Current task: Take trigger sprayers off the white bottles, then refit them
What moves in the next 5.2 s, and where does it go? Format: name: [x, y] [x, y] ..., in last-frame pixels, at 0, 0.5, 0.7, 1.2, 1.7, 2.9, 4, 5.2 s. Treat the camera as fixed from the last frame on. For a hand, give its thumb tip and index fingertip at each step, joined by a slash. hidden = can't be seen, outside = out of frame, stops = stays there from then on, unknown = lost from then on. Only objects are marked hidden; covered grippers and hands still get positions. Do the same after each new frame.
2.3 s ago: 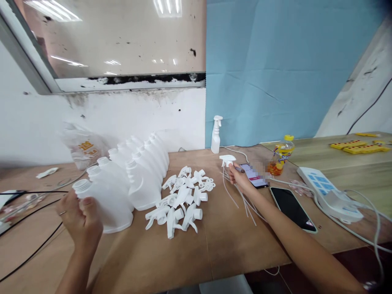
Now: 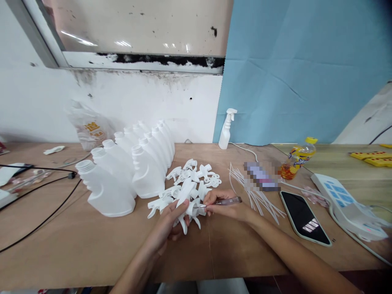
white plastic bottle: [224, 136] [224, 136] [224, 136] [224, 136] [224, 136] [198, 248] [122, 237] [148, 194]
white trigger sprayer: [232, 114] [232, 114] [232, 114] [232, 114] [232, 114] [185, 182] [249, 152] [245, 156]
small screwdriver: [224, 202] [220, 212] [220, 220] [234, 178] [243, 165] hidden hidden hidden
thin translucent dip tube: hidden hidden hidden hidden hidden hidden [225, 184] [239, 203]
left hand: [179, 199]/[178, 219] [172, 196]/[174, 212] [174, 195]/[177, 206] [176, 204]/[173, 196] [178, 208]/[178, 195] [192, 226]/[184, 203] [110, 213]/[104, 193] [133, 185]/[127, 173]
right hand: [198, 209]/[200, 209] [191, 213]/[192, 212] [191, 213]/[187, 213] [211, 174]/[215, 179] [227, 117]/[225, 121] [177, 199]/[177, 189] [240, 155]/[236, 158] [238, 158]/[235, 158]

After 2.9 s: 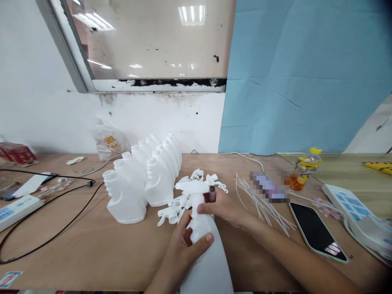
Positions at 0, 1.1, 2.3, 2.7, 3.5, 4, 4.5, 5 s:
white plastic bottle: [207, 255] [139, 240] [159, 202] [158, 201] stops
white trigger sprayer: [194, 190] [253, 162] [250, 166] [247, 166] [251, 162] [196, 217] [191, 216] [195, 224]
small screwdriver: hidden hidden hidden hidden [258, 175] [226, 237] [229, 211] [235, 215]
thin translucent dip tube: hidden [231, 193] [246, 213] [237, 209] [247, 195] hidden hidden hidden
left hand: [201, 231]/[193, 211] [131, 216]/[125, 199] [146, 193]/[141, 182] [144, 192]/[138, 179] [161, 212]/[152, 199] [194, 218]/[191, 213] [180, 208]/[178, 223] [187, 218]/[178, 237]
right hand: [187, 205]/[186, 197] [244, 165]/[241, 168] [243, 168]/[240, 168] [237, 171]/[240, 174] [240, 170]/[239, 165] [201, 226]/[190, 209] [207, 212]/[198, 210] [210, 219]/[207, 224]

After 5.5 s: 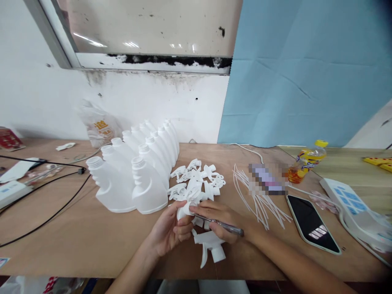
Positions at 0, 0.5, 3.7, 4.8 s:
small screwdriver: [225, 226] [237, 187] hidden [251, 173]
pile of white trigger sprayers: [196, 192] [196, 192] [196, 192] [202, 199]
left hand: [176, 202]/[172, 221] [184, 215]/[190, 201] unknown
right hand: [200, 225]/[182, 208] [217, 180]/[207, 178] [219, 218]/[208, 204] [210, 165]/[208, 165]

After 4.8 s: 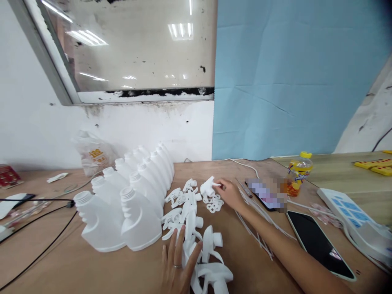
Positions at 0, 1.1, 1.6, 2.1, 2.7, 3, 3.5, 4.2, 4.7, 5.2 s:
white trigger sprayer: hidden hidden hidden hidden hidden hidden hidden [202, 207] [202, 214] [205, 217]
pile of white trigger sprayers: [193, 230] [192, 226] [195, 223] [197, 210] [196, 194] [198, 189] [197, 185] stops
left hand: [181, 265]/[191, 245] [185, 261]/[190, 234] [205, 282]/[193, 228] [210, 255]/[197, 212] [208, 220]/[197, 192] [212, 209]/[200, 185] [210, 196]/[199, 183] [197, 216]/[192, 201] [198, 220]/[193, 204] [194, 223]/[195, 215]
right hand: [205, 185]/[204, 186] [202, 215]/[195, 207] [202, 214]/[195, 205] [209, 205]/[201, 199] [219, 203]/[212, 194] [225, 215]/[219, 203] [208, 221]/[202, 214] [212, 203]/[204, 204] [200, 208]/[194, 208] [198, 221]/[193, 217]

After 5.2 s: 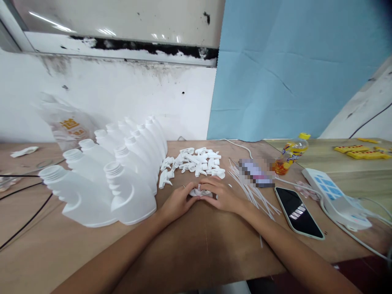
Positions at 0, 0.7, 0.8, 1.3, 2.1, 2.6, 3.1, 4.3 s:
white plastic bottle: [132, 197] [132, 197] [132, 197] [132, 197] [132, 197] [132, 197] [132, 197] [165, 202]
white trigger sprayer: [200, 193] [203, 193] [203, 193] [203, 193] [202, 195] [199, 194] [214, 175] [254, 152]
thin translucent dip tube: hidden [252, 206] [255, 206] [235, 146] [202, 154] [199, 177] [194, 148] [233, 155]
left hand: [189, 198]/[190, 191] [190, 199]/[189, 194] [190, 199]/[188, 195] [189, 199]/[193, 191] [191, 200]/[191, 196] [192, 199]/[187, 189] [181, 201]/[164, 188] [154, 213]/[151, 193]
right hand: [193, 196]/[188, 193] [227, 178]/[229, 180] [227, 176]/[228, 178] [231, 157]/[228, 150] [193, 184]/[194, 189] [190, 188]/[192, 194] [211, 181]/[212, 175] [247, 153]/[247, 151]

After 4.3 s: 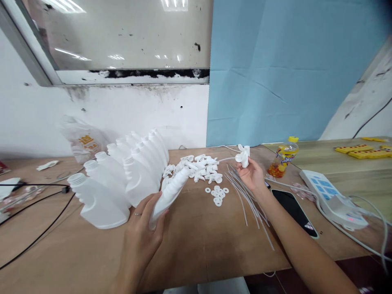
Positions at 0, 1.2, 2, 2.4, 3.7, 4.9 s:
white plastic bottle: [163, 203] [184, 206] [184, 206] [183, 209] [158, 222] [201, 195]
white trigger sprayer: [243, 156] [213, 180] [214, 182] [216, 183] [214, 190] [220, 157]
left hand: [153, 212]/[151, 194] [167, 212]/[172, 197] [167, 214]/[172, 199] [168, 213]/[172, 199] [190, 208]/[192, 192] [195, 203]/[186, 177]
right hand: [237, 157]/[237, 156] [198, 189]/[199, 177] [199, 195]/[197, 178] [199, 196]/[198, 186] [193, 199]/[196, 194] [187, 202]/[193, 173]

